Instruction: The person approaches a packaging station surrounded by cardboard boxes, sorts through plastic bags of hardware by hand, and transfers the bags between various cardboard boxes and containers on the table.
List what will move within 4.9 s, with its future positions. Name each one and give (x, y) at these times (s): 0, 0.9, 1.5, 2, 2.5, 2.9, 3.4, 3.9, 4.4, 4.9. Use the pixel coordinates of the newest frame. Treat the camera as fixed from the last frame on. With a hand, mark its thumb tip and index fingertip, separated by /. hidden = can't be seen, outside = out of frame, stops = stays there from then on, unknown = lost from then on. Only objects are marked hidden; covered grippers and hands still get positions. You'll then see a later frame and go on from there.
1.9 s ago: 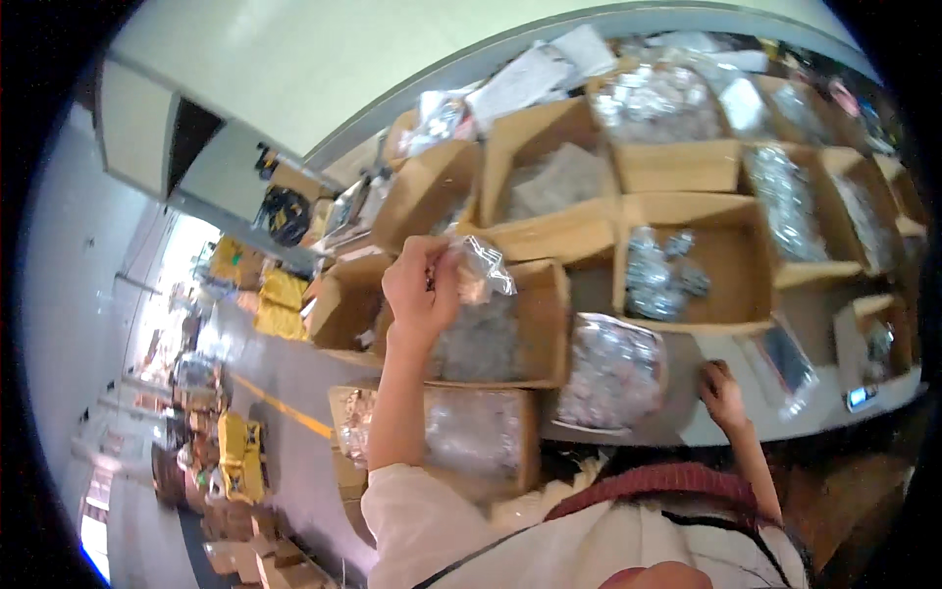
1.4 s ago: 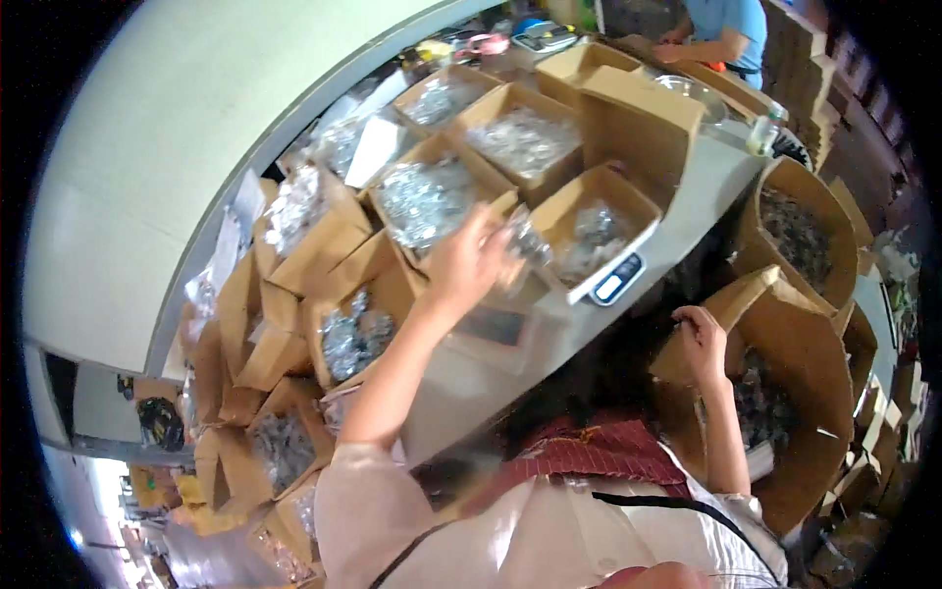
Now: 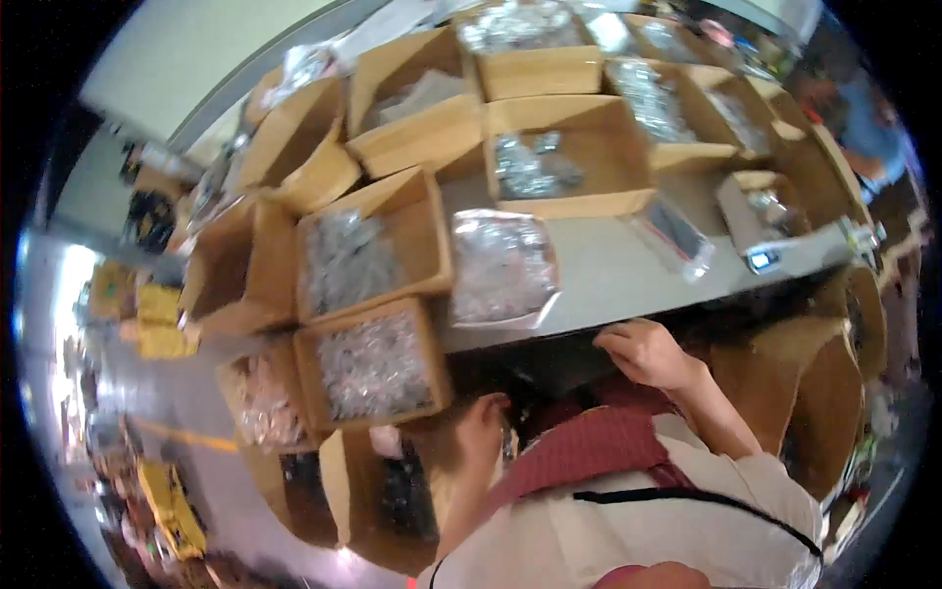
clear bag of tan parts: (765, 206) (765, 206) (765, 206) (765, 206) (793, 194) (746, 234) (761, 228) (738, 222) hidden hidden
bunch of bagged silver hardware: hidden (791, 211) (791, 211) (791, 211) (791, 211) (791, 211) (791, 211) (776, 208) (733, 247) (731, 244)
left hand: (498, 405)/(501, 395) (670, 291)/(672, 287) (683, 278)/(684, 275) (660, 288)/(659, 280) (732, 228)/(712, 216) (748, 240)/(745, 216) (755, 194)/(757, 205) (743, 212)/(735, 203) (738, 221)/(737, 218) (726, 229)/(726, 234)
right hand: (616, 356)/(604, 345) (834, 255)/(833, 246) (831, 246)/(829, 237) (809, 214)/(807, 199) (792, 216)/(798, 190) (788, 220)/(787, 185) (790, 204)/(790, 173) (793, 207)/(796, 190) (767, 204)/(762, 180) (763, 238)/(759, 219)

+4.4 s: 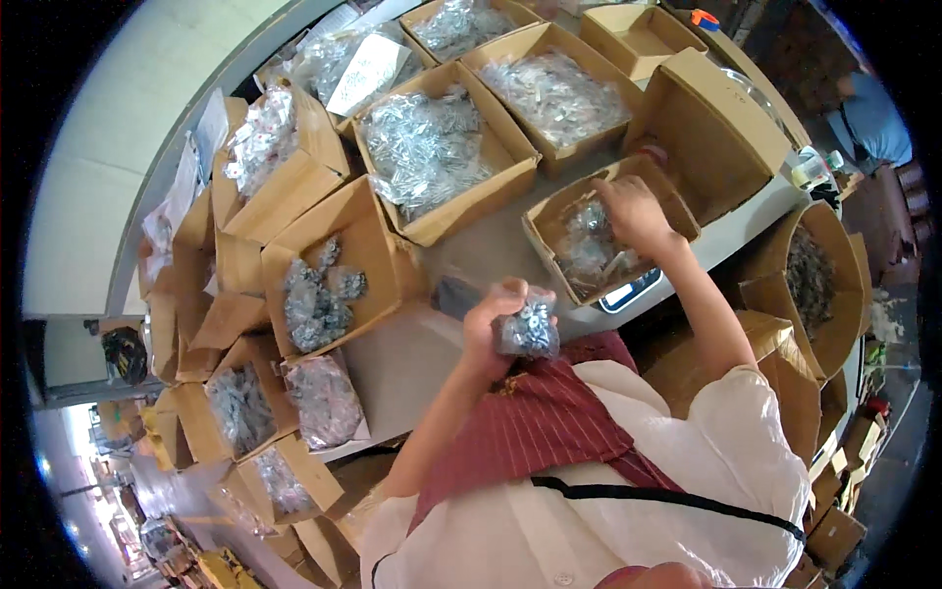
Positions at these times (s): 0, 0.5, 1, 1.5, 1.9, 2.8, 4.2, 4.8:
bunch of bagged silver hardware: (530, 327) (534, 318) (527, 317) (528, 322) (523, 323) (525, 334) (437, 366) (444, 364)
small labelled hardware bag: hidden hidden hidden hidden hidden (627, 234) (627, 191) (633, 191)
left hand: (517, 304)/(528, 287) (520, 303)/(535, 297) (525, 309)/(531, 284) (528, 304)/(525, 286) (523, 303)/(525, 291) (513, 308)/(538, 271) (414, 362)/(425, 351) (418, 362)/(427, 352)
right hand: (618, 208)/(599, 179) (568, 311)/(544, 296) (597, 216)/(598, 187) (579, 276)/(572, 234) (632, 207)/(632, 176) (619, 212)/(632, 165) (642, 212)/(623, 177) (617, 259)/(587, 210)

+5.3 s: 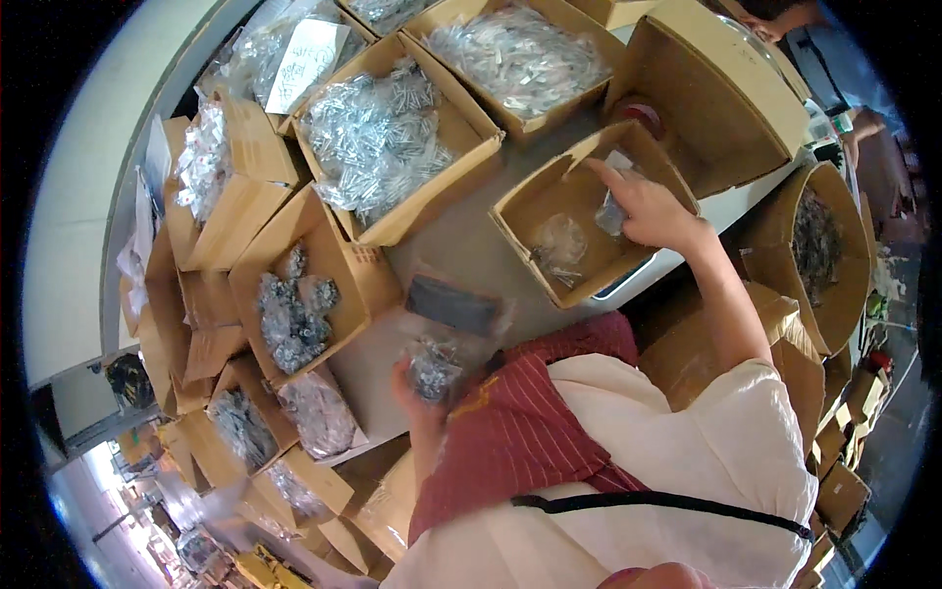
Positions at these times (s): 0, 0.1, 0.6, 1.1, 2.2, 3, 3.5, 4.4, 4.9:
bunch of bagged silver hardware: (433, 368) (433, 367) (441, 363) (450, 359) (613, 213) stops
small clear bag of screws: (559, 240) (559, 240) (578, 182) (553, 210) hidden hidden hidden hidden hidden
left hand: (401, 359)/(421, 344) (402, 358)/(422, 343) (409, 359)/(424, 344) (421, 346)/(435, 335) (326, 417)/(304, 413) (313, 400)/(296, 387) (473, 344)/(465, 321) (354, 542)/(343, 545) (358, 526)/(354, 529)
right hand: (628, 219)/(592, 165) (629, 216)/(596, 166) (603, 191)/(584, 147) (612, 212)/(591, 180) (487, 295)/(454, 269) (711, 223)/(739, 180) (613, 322)/(622, 317) (455, 393)/(457, 396) (456, 358)/(459, 348)

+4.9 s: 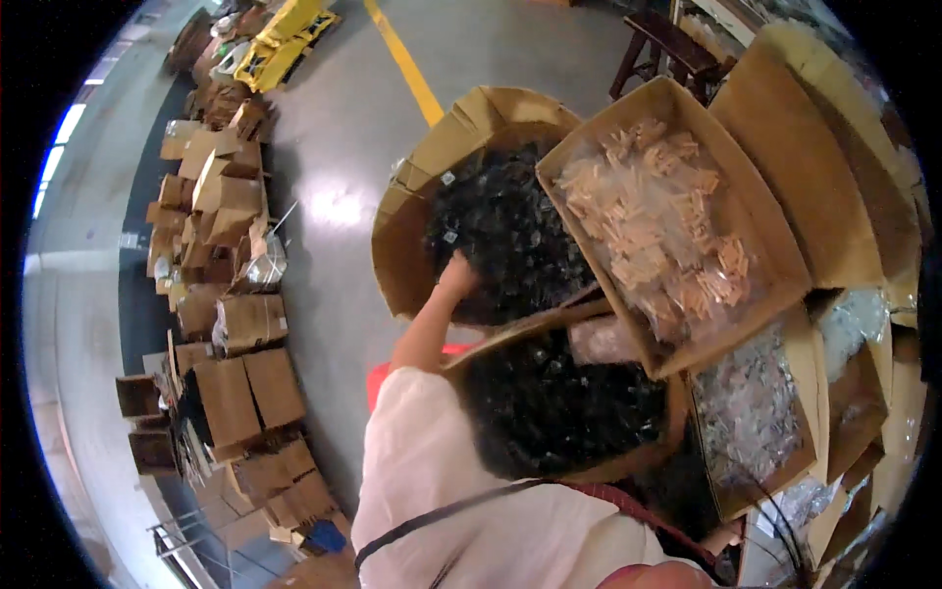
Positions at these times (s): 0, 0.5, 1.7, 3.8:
bag of black round parts: hidden (459, 253) (542, 393) hidden
left hand: (476, 269)/(460, 251) (465, 256)/(463, 243) (584, 405)/(585, 397) unknown
right hand: (735, 515)/(734, 507) (742, 510)/(743, 505) (734, 520)/(731, 507) outside

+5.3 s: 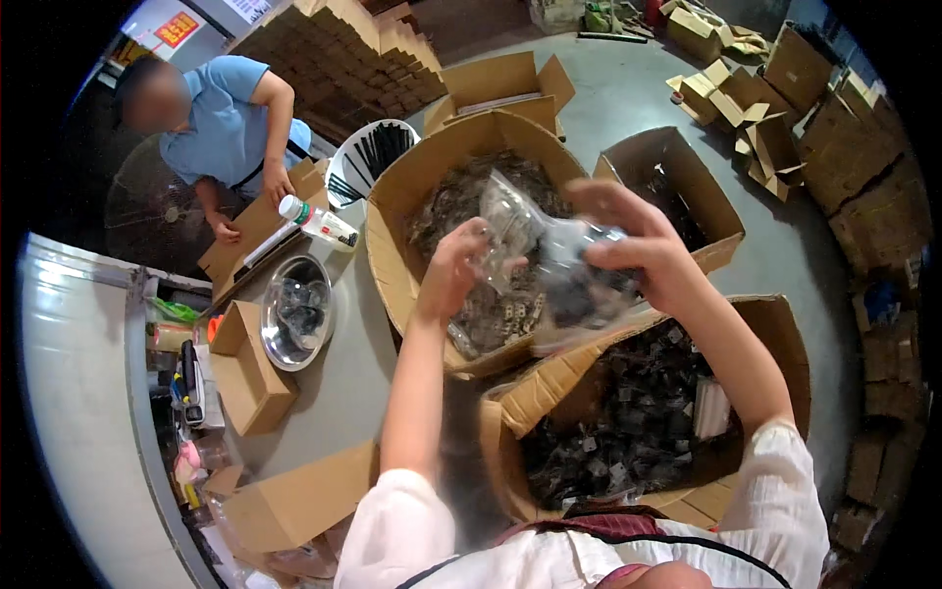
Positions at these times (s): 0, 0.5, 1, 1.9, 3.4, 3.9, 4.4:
bag of black plastic parts: (583, 277) (329, 307) (295, 317) stops
clear bag of metal brackets: (506, 228) (341, 324) hidden hidden hidden hidden hidden
thin black hex key: hidden hidden hidden (693, 167) (783, 454) hidden hidden
left hand: (488, 236)/(506, 229) (317, 317)/(325, 294) (495, 334)/(479, 300) (501, 304)/(502, 293) (729, 455)/(727, 399) (771, 435)/(748, 429) (764, 465)/(738, 476)
right hand: (597, 261)/(576, 196) (629, 121)/(631, 110) (664, 252)/(646, 233) (681, 180)/(681, 186) (778, 449)/(788, 444) (715, 397)/(714, 389) (637, 385)/(636, 375)

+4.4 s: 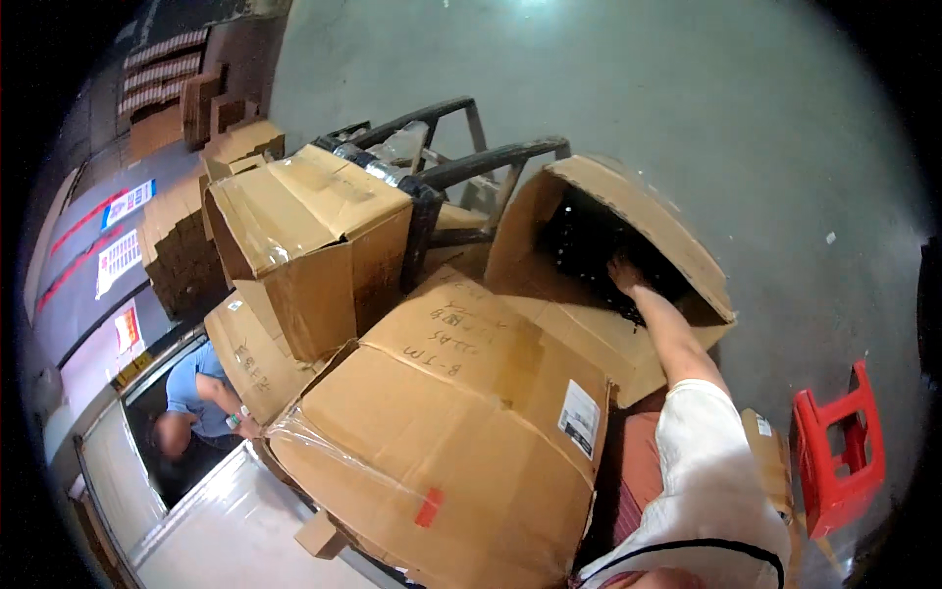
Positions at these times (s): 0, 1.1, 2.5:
thin black hex key: (615, 265) (737, 393) (271, 440)
left hand: (526, 587)/(536, 561) (553, 577)/(527, 512) (434, 528)/(428, 519)
right hand: (619, 268)/(615, 253) (670, 462)/(675, 389) (280, 444)/(273, 437)

